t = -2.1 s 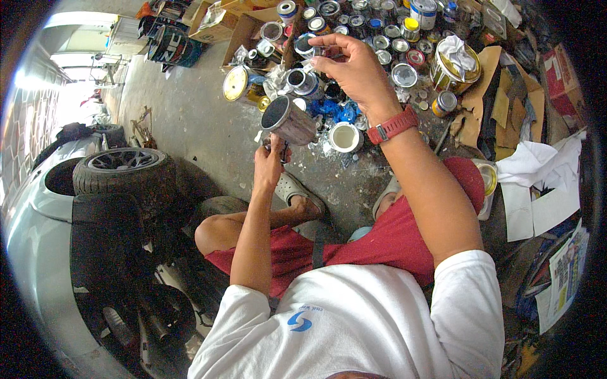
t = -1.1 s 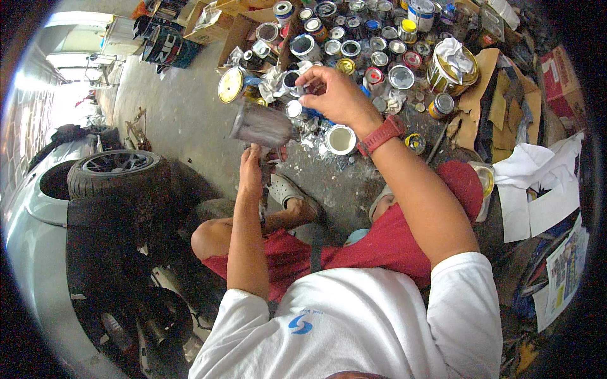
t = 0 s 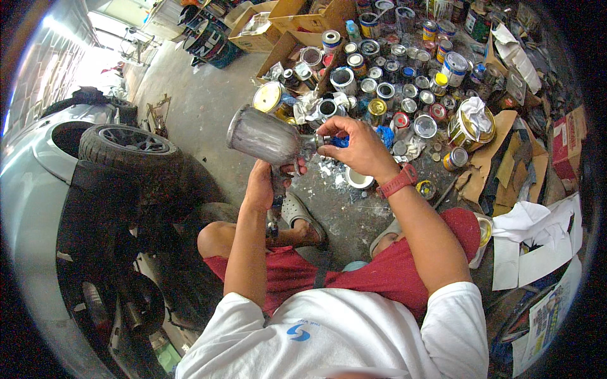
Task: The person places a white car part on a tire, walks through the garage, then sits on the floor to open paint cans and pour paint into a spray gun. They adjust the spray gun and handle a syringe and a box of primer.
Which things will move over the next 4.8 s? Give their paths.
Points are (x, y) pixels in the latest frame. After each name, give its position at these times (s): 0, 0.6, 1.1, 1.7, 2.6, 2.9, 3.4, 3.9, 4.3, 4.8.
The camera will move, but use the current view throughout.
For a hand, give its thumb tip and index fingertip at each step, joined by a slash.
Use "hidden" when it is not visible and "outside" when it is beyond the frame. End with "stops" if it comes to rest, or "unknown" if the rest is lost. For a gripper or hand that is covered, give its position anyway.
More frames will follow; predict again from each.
metal spray gun with cup: (270, 144) (275, 149) (277, 152) (278, 169) (278, 174) (277, 174) (286, 183) (298, 192) (309, 203) (315, 203)
small spray gun air cap: (320, 141) (316, 147) (314, 150) (313, 159) (312, 162) (309, 165) (321, 157) hidden hidden hidden
left hand: (272, 150)/(292, 151) (271, 154)/(291, 154) (272, 155)/(292, 154) (272, 168)/(289, 163) (272, 174)/(288, 167) (273, 174)/(289, 166) (280, 188)/(282, 175) (293, 189)/(280, 165) (303, 193)/(283, 166) (317, 199)/(294, 166)
right hand: (320, 149)/(322, 135) (314, 148)/(318, 149) (314, 145)/(321, 141) (310, 157)/(315, 157) (310, 160)/(321, 132) (312, 157)/(325, 131) (322, 150)/(322, 156) (320, 155)/(323, 164) (318, 157)/(330, 177) (327, 153)/(337, 170)

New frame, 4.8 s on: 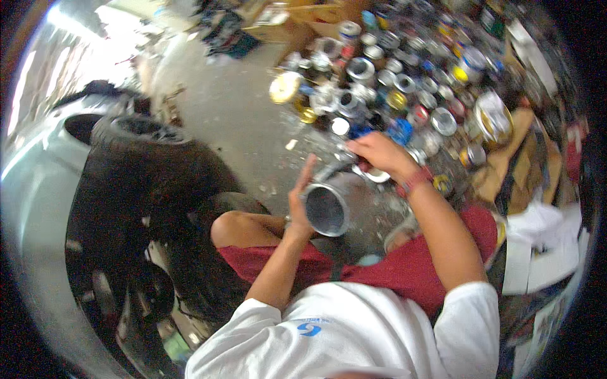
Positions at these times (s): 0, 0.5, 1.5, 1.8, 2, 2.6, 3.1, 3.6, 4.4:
metal spray gun with cup: (334, 194) (336, 201) (316, 174) (305, 144) (317, 152) (330, 155) (333, 152) stops
left hand: (335, 190)/(312, 156) (329, 193)/(315, 161) (318, 175)/(310, 160) (306, 152)/(312, 158) (317, 160)/(318, 167) (335, 167)/(318, 165) (302, 131)/(277, 129) (301, 96)/(271, 79) (303, 94)/(267, 83)
right hand: (346, 144)/(356, 162) (349, 148)/(357, 165) (355, 129)/(357, 138) (376, 58)/(361, 65) (377, 57)/(362, 65) (311, 88)/(321, 83) (302, 77)/(307, 80) (299, 72)/(305, 76) (360, 47)/(357, 51)

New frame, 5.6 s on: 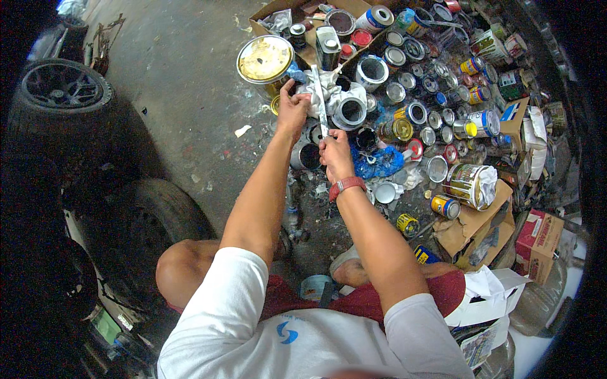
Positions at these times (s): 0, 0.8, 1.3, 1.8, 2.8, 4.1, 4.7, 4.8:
long flat metal stirring stick: (321, 102) (327, 145) (327, 101) (325, 100) (328, 131) (323, 126) (320, 139) (321, 138)
left hand: (311, 99)/(294, 80) (313, 98)/(287, 82) (305, 93)/(287, 90) (311, 97)/(298, 85) (317, 93)/(288, 89) (316, 92)/(283, 85) (300, 82)/(299, 79) (293, 82)/(289, 79)
right hand: (322, 139)/(327, 131) (338, 182)/(339, 176) (339, 131)/(333, 137) (332, 130)/(326, 136) (335, 157)/(328, 164) (329, 148)/(323, 156) (335, 175)/(328, 183) (335, 175)/(329, 184)

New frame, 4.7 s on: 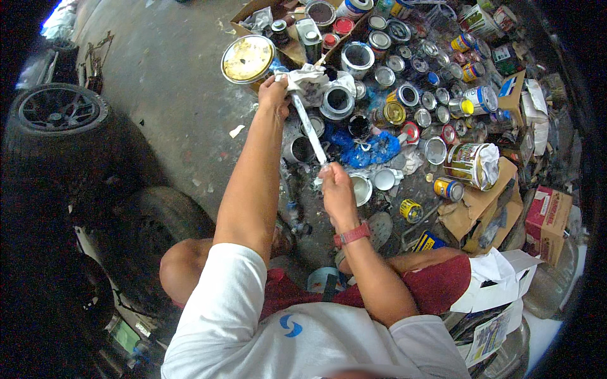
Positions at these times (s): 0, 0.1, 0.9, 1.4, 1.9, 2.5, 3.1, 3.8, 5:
long flat metal stirring stick: (309, 131) (310, 130) (309, 104) (310, 119) (313, 104) (311, 125) (317, 103) (331, 135) (398, 210)
left hand: (287, 77)/(285, 74) (279, 78)/(276, 76) (295, 85)/(283, 79) (292, 74)/(296, 74) (306, 85)/(309, 91) (295, 78)/(297, 83) (312, 83)/(313, 91) (299, 77)/(301, 81) (340, 223)/(347, 160)
right hand: (327, 165)/(321, 174) (327, 166)/(323, 175) (320, 131)/(313, 142) (323, 152)/(319, 162) (314, 110)/(309, 120) (321, 157)/(317, 167) (319, 108)/(315, 117) (349, 179)/(344, 190) (415, 267)/(406, 261)

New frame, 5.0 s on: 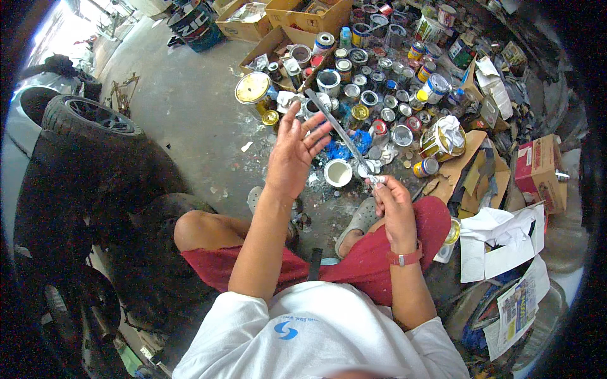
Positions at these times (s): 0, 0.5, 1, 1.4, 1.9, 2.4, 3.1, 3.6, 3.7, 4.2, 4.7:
long flat metal stirring stick: (344, 137) (353, 138) (446, 122) (379, 156) (340, 144) (300, 135) (300, 136) (301, 147) (302, 146) (320, 156) (324, 160)
blue and yellow rectangular primer can: (446, 246) (446, 246) (446, 246) (446, 246) (446, 246) (446, 246) (428, 238) (438, 242) (438, 239) (399, 192) (375, 192)
roll of masking tape: (452, 231) (452, 231) (452, 231) (452, 231) (450, 230) (463, 228) (486, 233) stops
left hand: (293, 119)/(300, 104) (326, 147)/(321, 125) (302, 167)/(299, 161) (343, 171)/(334, 141) (339, 146)/(337, 139) (294, 134)/(293, 125) (294, 135)/(291, 125) (293, 147)/(291, 136) (297, 148)/(296, 138) (322, 160)/(321, 154) (325, 163)/(326, 157)
right hand: (376, 184)/(369, 183) (380, 179)/(364, 182) (479, 151)/(473, 143) (391, 146)/(386, 148) (432, 216)/(443, 214) (454, 230)/(478, 228) (420, 244)/(445, 256) (436, 249)/(469, 248) (437, 246)/(471, 234) (400, 201)/(416, 159) (372, 192)/(376, 153)

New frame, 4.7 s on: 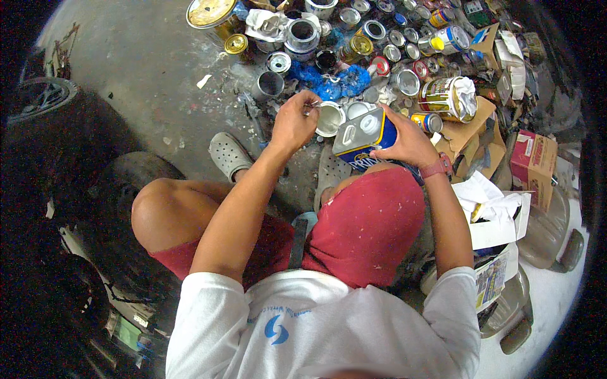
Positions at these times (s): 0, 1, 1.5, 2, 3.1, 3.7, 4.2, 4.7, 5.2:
long flat metal stirring stick: (314, 106) (315, 104) (316, 102) (315, 101) (319, 116) (316, 116) (323, 127) (327, 116) (324, 121)
blue and yellow rectangular primer can: (366, 140) (374, 145) (378, 148) (381, 154) (429, 207) (425, 202) hidden hidden hidden
left hand: (316, 110)/(316, 102) (317, 108)/(317, 102) (313, 106)/(315, 99) (308, 99)/(308, 93) (321, 121)/(322, 113) (318, 122)/(318, 114) (322, 136)/(324, 123) (258, 107)/(305, 98) (110, 248)/(94, 238)
right hand: (376, 156)/(383, 104) (364, 138)/(375, 94) (358, 143)/(370, 99) (354, 154)/(375, 107) (418, 218)/(446, 230) (414, 214)/(436, 231) (336, 148)/(337, 128) (327, 112)/(331, 112) (326, 119)/(324, 120)

